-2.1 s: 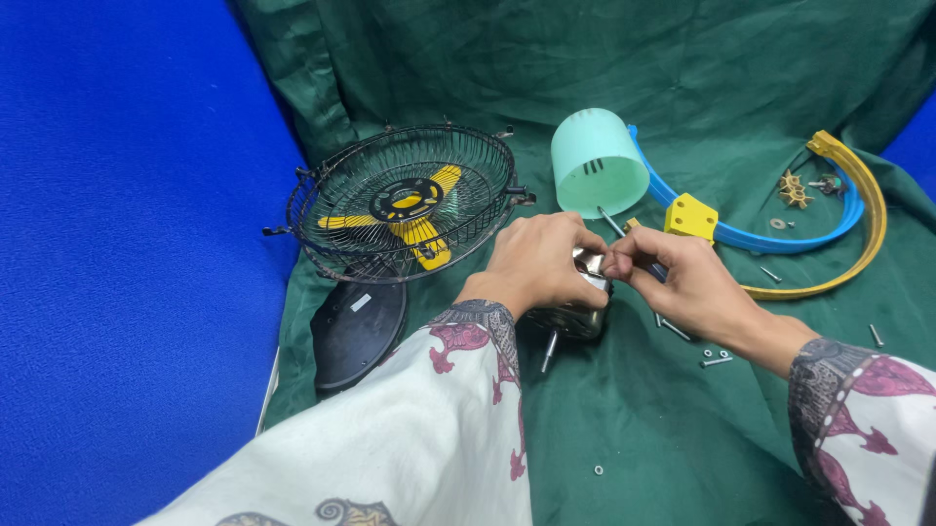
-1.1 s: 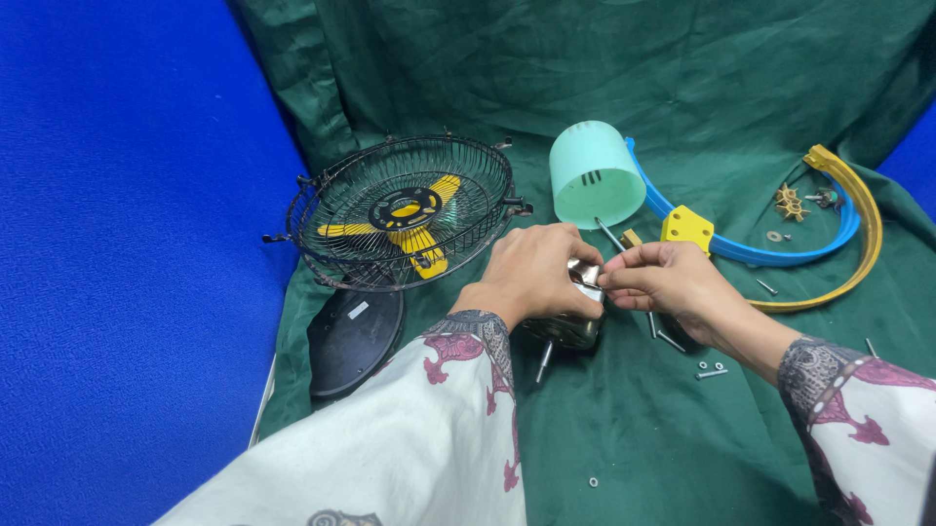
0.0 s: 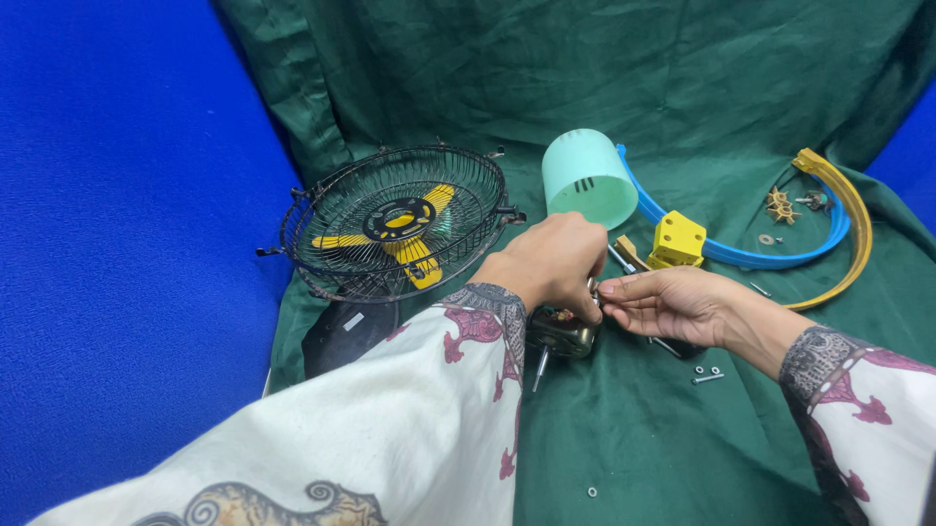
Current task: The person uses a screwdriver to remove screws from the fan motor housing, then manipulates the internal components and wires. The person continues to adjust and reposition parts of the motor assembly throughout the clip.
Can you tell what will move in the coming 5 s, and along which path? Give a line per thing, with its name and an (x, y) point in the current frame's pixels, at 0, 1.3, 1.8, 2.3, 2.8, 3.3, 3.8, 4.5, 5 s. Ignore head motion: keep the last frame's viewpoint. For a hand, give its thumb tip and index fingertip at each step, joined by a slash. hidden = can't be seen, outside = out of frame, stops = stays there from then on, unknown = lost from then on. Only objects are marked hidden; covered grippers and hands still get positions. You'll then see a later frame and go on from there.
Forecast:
left hand: (587, 319)/(583, 277) (594, 320)/(590, 279) (598, 314)/(605, 248) (598, 319)/(609, 247) (598, 319)/(599, 278) (596, 316)/(594, 276) (594, 319)/(598, 286) (592, 320)/(590, 278) (586, 317)/(580, 276)
right hand: (614, 285)/(603, 291) (618, 291)/(609, 283) (623, 275)/(616, 273) (615, 292)/(608, 290) (616, 288)/(609, 287) (612, 287)/(607, 280) (628, 288)/(625, 274) (610, 282)/(610, 277) (613, 280)/(601, 275)

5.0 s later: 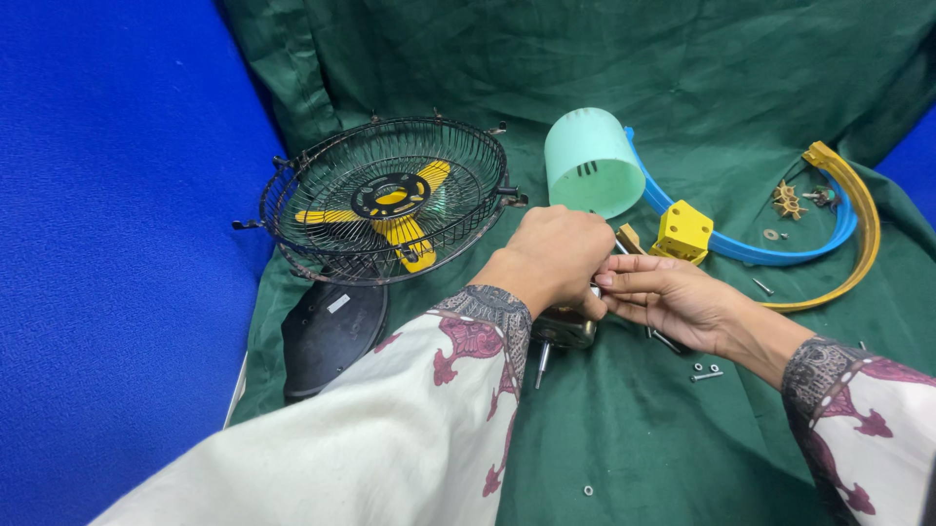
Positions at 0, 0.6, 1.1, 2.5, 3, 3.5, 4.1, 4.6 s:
left hand: (585, 312)/(580, 269) (584, 309)/(580, 274) (590, 310)/(589, 270) (579, 315)/(617, 251) (572, 322)/(577, 252) (565, 327)/(591, 249) stops
right hand: (614, 274)/(601, 268) (614, 274)/(601, 265) (599, 272)/(614, 283) (616, 281)/(604, 288) (607, 307)/(600, 291) (610, 311)/(607, 281) (606, 293)/(589, 275) (607, 305)/(592, 277)

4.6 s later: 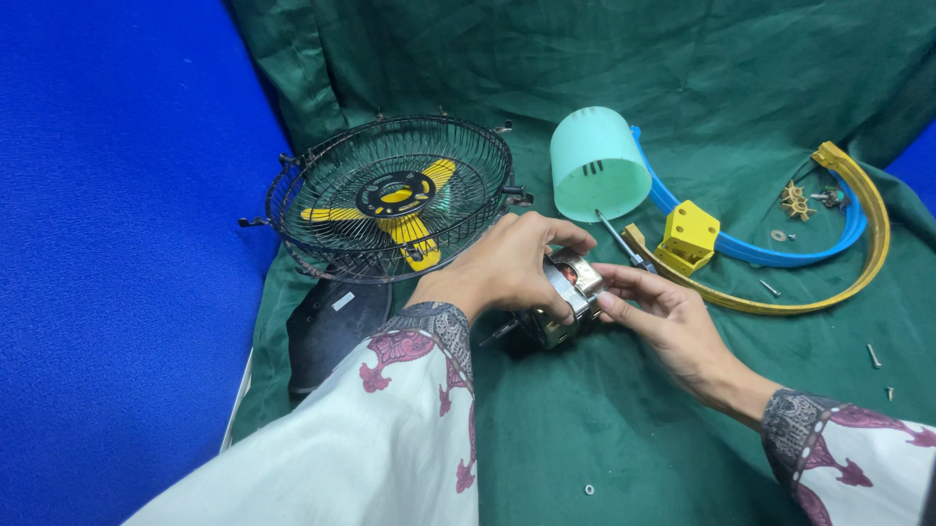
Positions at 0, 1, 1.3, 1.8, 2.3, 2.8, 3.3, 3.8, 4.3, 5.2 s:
metal fan motor: (565, 298) (578, 292) (561, 276) (559, 276) (560, 273) (568, 271) (564, 274) (559, 267) stops
black-handled screwdriver: (639, 262) (671, 272) (686, 311) (670, 311) (674, 310) (728, 343) (818, 366) (823, 366) (811, 338) (752, 330)
left hand: (564, 319)/(586, 245) (593, 312)/(583, 259) (585, 281)/(549, 239) (579, 281)/(548, 239) (582, 282)/(543, 234) (586, 279)/(544, 229) (583, 280)/(543, 230) (581, 274)/(540, 227) (577, 270)/(525, 218) (571, 286)/(523, 222)
right hand: (606, 300)/(592, 273) (707, 283)/(684, 286) (716, 357)/(706, 331) (698, 358)/(690, 330) (708, 356)/(706, 326) (722, 356)/(720, 312) (731, 368)/(714, 300) (738, 312)/(728, 279) (735, 307)/(720, 263) (702, 308)/(691, 272)

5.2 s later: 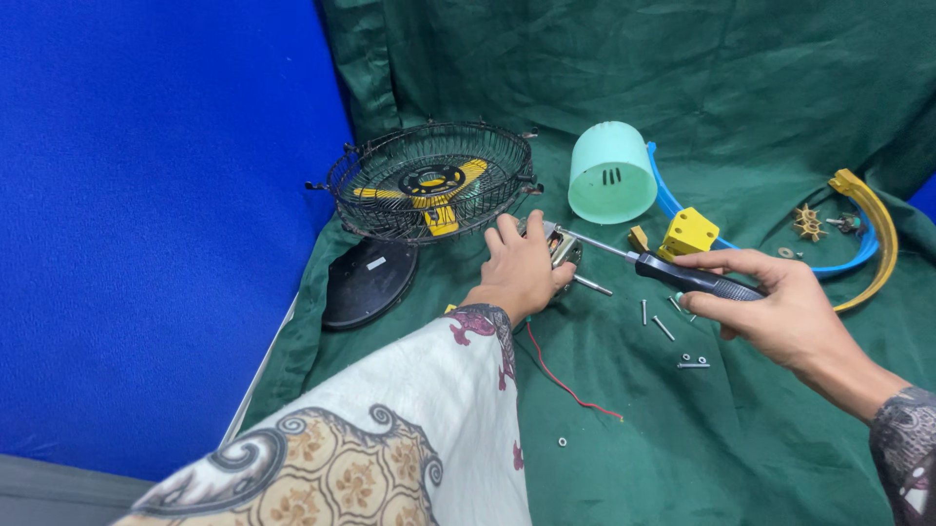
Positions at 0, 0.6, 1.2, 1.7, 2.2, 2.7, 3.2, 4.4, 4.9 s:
right hand: (680, 300)/(677, 269) (689, 309)/(693, 266) (687, 309)/(696, 261) (678, 311)/(683, 263) (669, 307)/(679, 296) (675, 317)/(684, 284) (663, 304)/(688, 284) (696, 284)/(714, 217) (691, 277)/(698, 233)

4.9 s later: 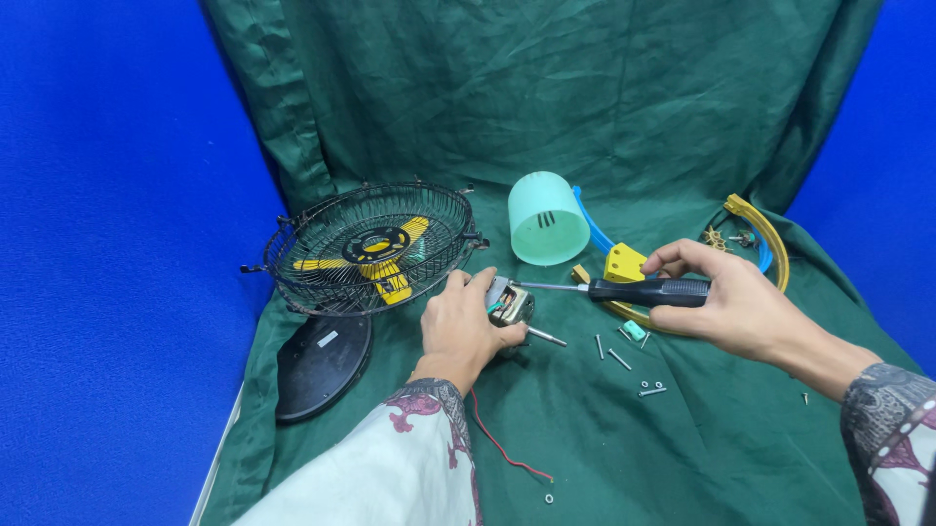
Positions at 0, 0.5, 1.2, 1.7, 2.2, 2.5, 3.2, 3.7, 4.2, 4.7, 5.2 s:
black-handled screwdriver: (607, 291) (611, 290) (616, 296) (614, 298) (604, 313) (600, 307) (607, 299) (607, 305) (615, 300) (607, 300) (600, 306)
right hand: (645, 312)/(643, 271) (652, 312)/(643, 269) (670, 314)/(667, 273) (661, 330)/(666, 286) (642, 351)/(633, 298) (630, 358)/(634, 303) (655, 324)/(644, 301) (655, 334)/(643, 306) (649, 324)/(645, 295) (641, 342)/(636, 291) (643, 354)/(621, 297)

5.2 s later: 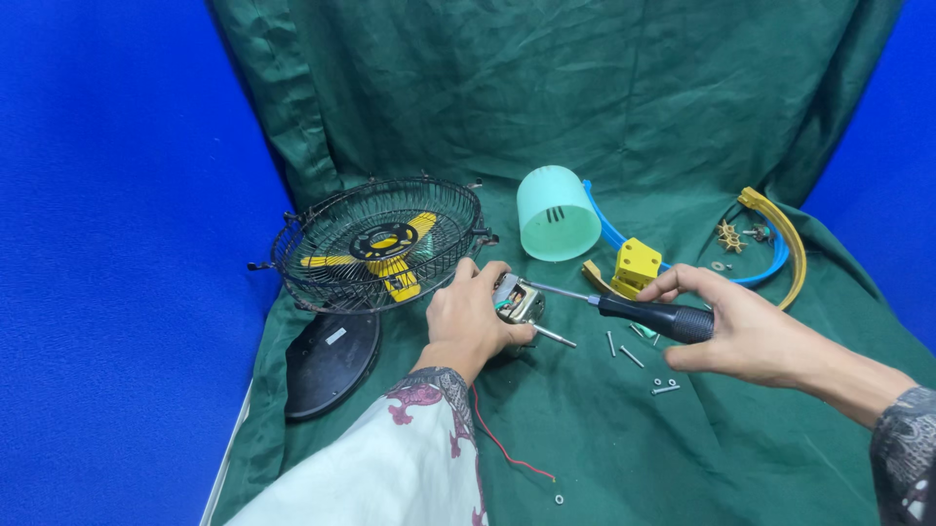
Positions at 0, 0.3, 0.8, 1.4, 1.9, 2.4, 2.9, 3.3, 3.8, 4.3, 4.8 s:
right hand: (659, 354)/(635, 295) (668, 318)/(655, 295) (649, 345)/(645, 318) (662, 350)/(648, 317) (660, 346)/(643, 316) (649, 339)/(642, 321) (655, 323)/(642, 310) (667, 314)/(660, 310) (650, 346)/(655, 325) (654, 359)/(647, 307) (660, 336)/(667, 296)

